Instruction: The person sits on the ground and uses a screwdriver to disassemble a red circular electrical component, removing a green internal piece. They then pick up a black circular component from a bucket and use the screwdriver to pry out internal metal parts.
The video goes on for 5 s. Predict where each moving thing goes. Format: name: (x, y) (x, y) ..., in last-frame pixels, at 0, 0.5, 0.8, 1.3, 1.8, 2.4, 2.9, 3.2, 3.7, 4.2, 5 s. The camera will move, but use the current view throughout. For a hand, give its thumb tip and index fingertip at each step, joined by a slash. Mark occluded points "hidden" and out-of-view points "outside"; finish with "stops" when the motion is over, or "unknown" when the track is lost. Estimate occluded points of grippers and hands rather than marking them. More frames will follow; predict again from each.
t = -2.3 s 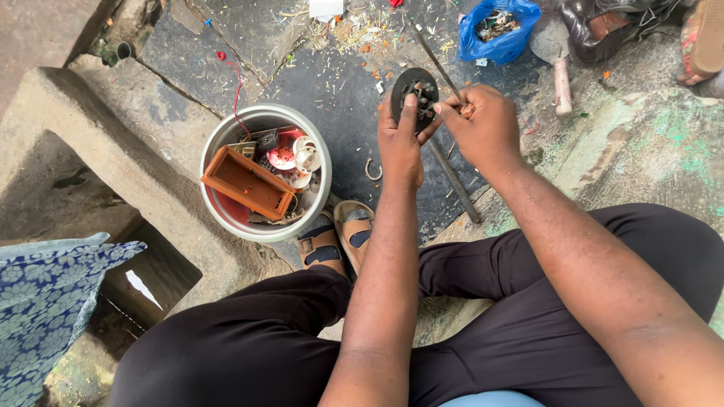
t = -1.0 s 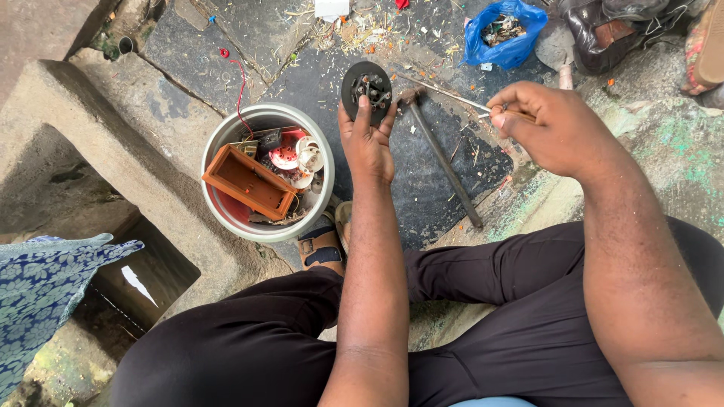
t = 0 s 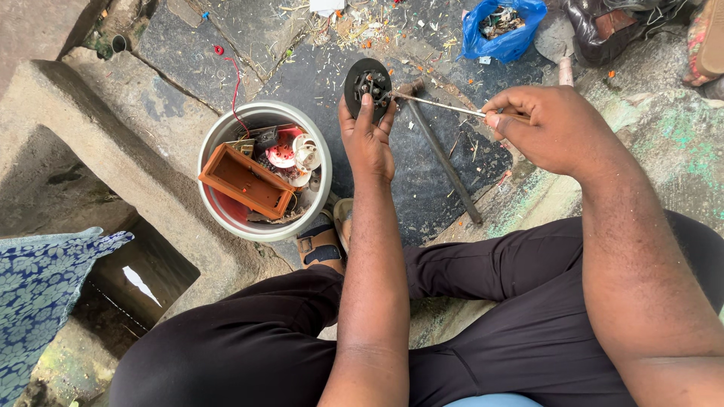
black circular electrical component: (368, 89) (370, 90) (371, 90) (372, 91) (382, 97) (378, 101) (379, 100) (366, 108) (381, 86) (443, 95) (458, 92)
wooden-handled screwdriver: (478, 113) (477, 113) (478, 114) (479, 116) (478, 126) (475, 127) (471, 127) (457, 125) (487, 89) (496, 78) (507, 77)
left hand: (366, 98)/(355, 87) (370, 99)/(360, 87) (370, 100)/(361, 87) (372, 101)/(361, 87) (384, 106)/(372, 88) (380, 109)/(368, 95) (383, 109)/(372, 93) (371, 114)/(360, 100) (365, 92)/(365, 77) (416, 88)/(417, 76) (441, 100)/(443, 93)
right hand: (491, 121)/(487, 110) (492, 123)/(490, 110) (491, 123)/(490, 110) (492, 125)/(491, 112) (490, 135)/(503, 138) (483, 141)/(499, 130) (479, 137)/(499, 136) (466, 131)/(475, 125) (474, 110)/(475, 114) (466, 95)/(475, 96) (475, 92)/(485, 94)

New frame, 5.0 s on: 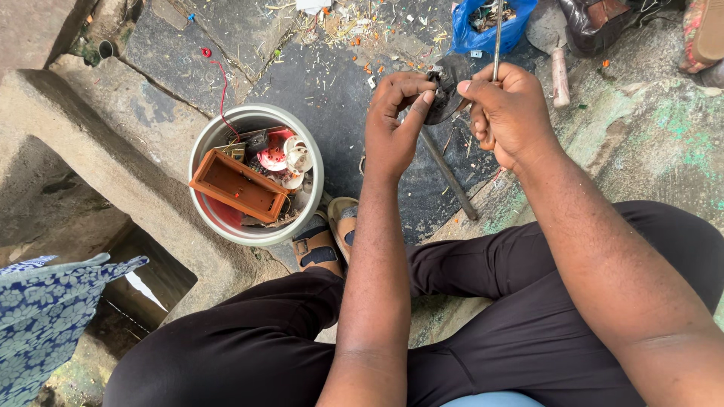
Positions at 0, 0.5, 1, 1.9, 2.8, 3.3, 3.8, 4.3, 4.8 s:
black circular electrical component: (446, 87) (445, 88) (427, 86) (382, 89) (386, 93) (392, 92) (394, 90) (398, 89) (393, 94)
wooden-handled screwdriver: (496, 70) (490, 75) (484, 68) (510, 62) (515, 60) (513, 61) (501, 81) (474, 106) (461, 108)
left hand: (429, 96)/(431, 89) (428, 101)/(422, 101) (389, 83)/(409, 69) (356, 90)/(366, 74) (366, 95)/(374, 84) (367, 98)/(381, 85) (369, 99)/(378, 79) stops
right hand: (463, 87)/(474, 88) (458, 94)/(468, 90) (461, 90)/(465, 88) (522, 79)/(521, 63) (570, 37)/(590, 24) (564, 41)/(583, 28) (541, 76)/(574, 57) (492, 112)/(532, 93) (467, 124)/(495, 99)

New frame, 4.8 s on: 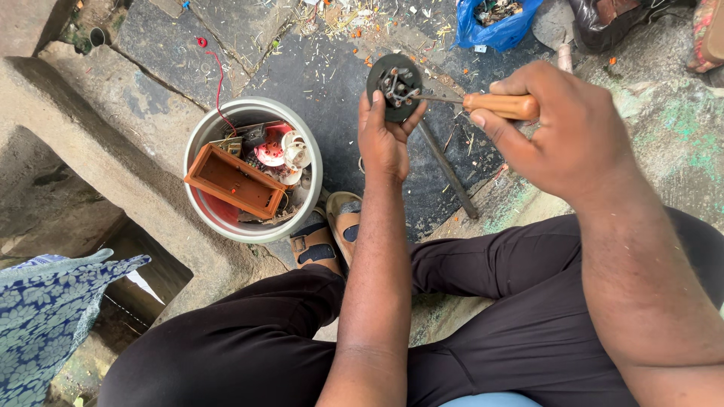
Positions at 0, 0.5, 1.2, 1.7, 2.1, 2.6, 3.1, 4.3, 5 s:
black circular electrical component: (395, 87) (378, 95) (384, 101) (377, 89) (368, 86) (366, 83) (371, 81) (376, 87) (394, 105)
wooden-handled screwdriver: (466, 102) (462, 129) (464, 139) (478, 119) (483, 114) (490, 100) (475, 107) (471, 124) (470, 126)
left hand: (375, 93)/(382, 76) (361, 100)/(368, 92) (362, 102)/(374, 97) (349, 92)/(362, 79) (339, 95)/(351, 79) (339, 94)/(347, 76) (343, 90)/(354, 74) (355, 90)/(368, 80) (370, 102)/(383, 98)
right hand: (472, 118)/(501, 92) (465, 133)/(496, 148) (470, 148)/(492, 151) (487, 122)/(501, 140) (489, 127)/(498, 120) (521, 114)/(523, 96) (506, 117)/(510, 104) (478, 137)/(506, 156) (490, 140)/(484, 120)

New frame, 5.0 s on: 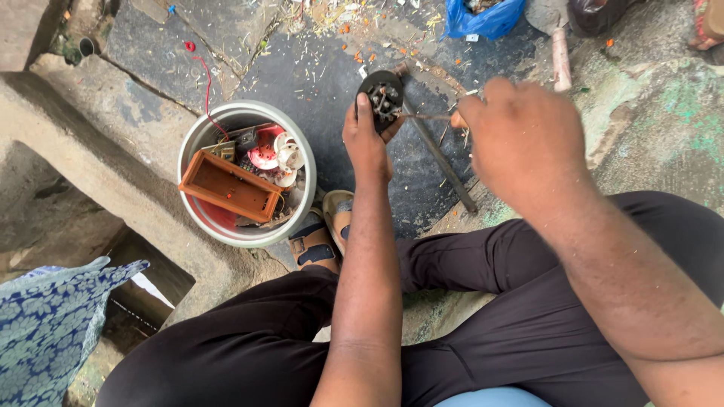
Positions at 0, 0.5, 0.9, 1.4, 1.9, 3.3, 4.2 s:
black circular electrical component: (381, 99) (378, 88) (387, 92) (395, 95) (401, 94) stops
wooden-handled screwdriver: (454, 119) (447, 106) (448, 106) (454, 112) (453, 108) (447, 86) (446, 89)
left hand: (357, 99)/(370, 93) (351, 92)/(366, 80) (362, 95)/(377, 87) (370, 97)/(385, 86) stops
right hand: (476, 133)/(468, 112) (443, 110)/(470, 99) (445, 114)/(487, 107) (461, 117)/(489, 93) (451, 122)/(466, 91) (468, 90)/(479, 56) (465, 85)/(479, 73)

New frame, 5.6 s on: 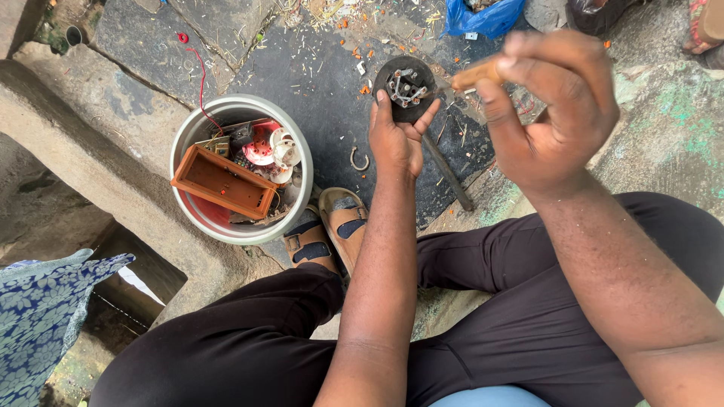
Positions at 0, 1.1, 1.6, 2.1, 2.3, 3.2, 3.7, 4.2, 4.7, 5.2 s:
black circular electrical component: (405, 88) (407, 87) (408, 88) (409, 87) (413, 85) (410, 85) (415, 96) (417, 115) (413, 107) (388, 109)
wooden-handled screwdriver: (462, 81) (470, 83) (473, 76) (506, 66) (495, 71) (470, 82) (467, 91) (467, 84) (479, 113) (450, 114)
left hand: (377, 94)/(393, 81) (380, 93)/(395, 80) (386, 89)/(398, 77) (406, 88)/(401, 78) (411, 88)/(402, 79) (410, 89)/(400, 72) (412, 100)/(405, 86) (414, 112)/(411, 99) (393, 97)/(404, 93) (370, 102)/(377, 95)
right hand: (482, 83)/(509, 68) (497, 78)/(529, 53) (470, 74)/(506, 30) (524, 65)/(610, 15) (509, 73)/(580, 29) (496, 81)/(524, 70) (465, 96)/(487, 91) (475, 80)/(487, 68) (483, 116)/(510, 124) (453, 124)/(466, 125)

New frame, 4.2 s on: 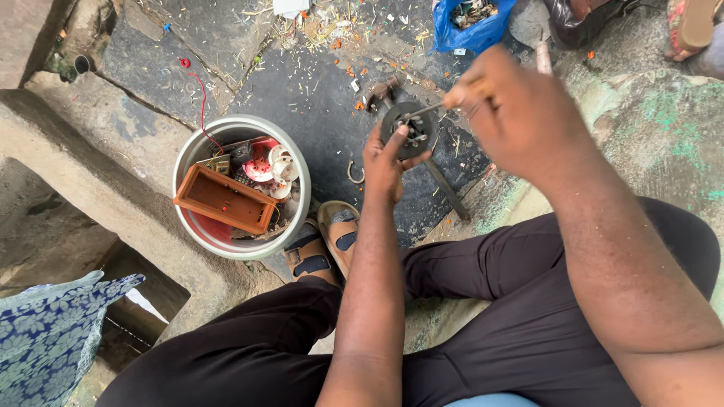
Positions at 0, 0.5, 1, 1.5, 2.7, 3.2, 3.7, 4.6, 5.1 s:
black circular electrical component: (407, 129) (404, 121) (380, 124) (370, 122) (356, 108) (365, 107) (368, 107) (401, 121) (422, 125)
wooden-handled screwdriver: (450, 101) (464, 127) (437, 128) (432, 119) (424, 120) (409, 129) (405, 126) (416, 135) (461, 140)
left hand: (404, 126)/(401, 113) (383, 112)/(395, 108) (362, 117)/(369, 110) (356, 116)/(365, 110) (329, 111)/(345, 96) (335, 108)/(353, 97) (345, 105)/(359, 97) (385, 116)/(387, 112) (430, 112)/(420, 97)
right hand: (458, 97)/(468, 85) (467, 130)/(494, 137) (441, 138)/(454, 138) (442, 136)/(453, 126) (433, 129)/(430, 116) (414, 135)/(420, 126) (412, 135)/(417, 124) (425, 151)/(433, 149) (479, 158)/(480, 148)

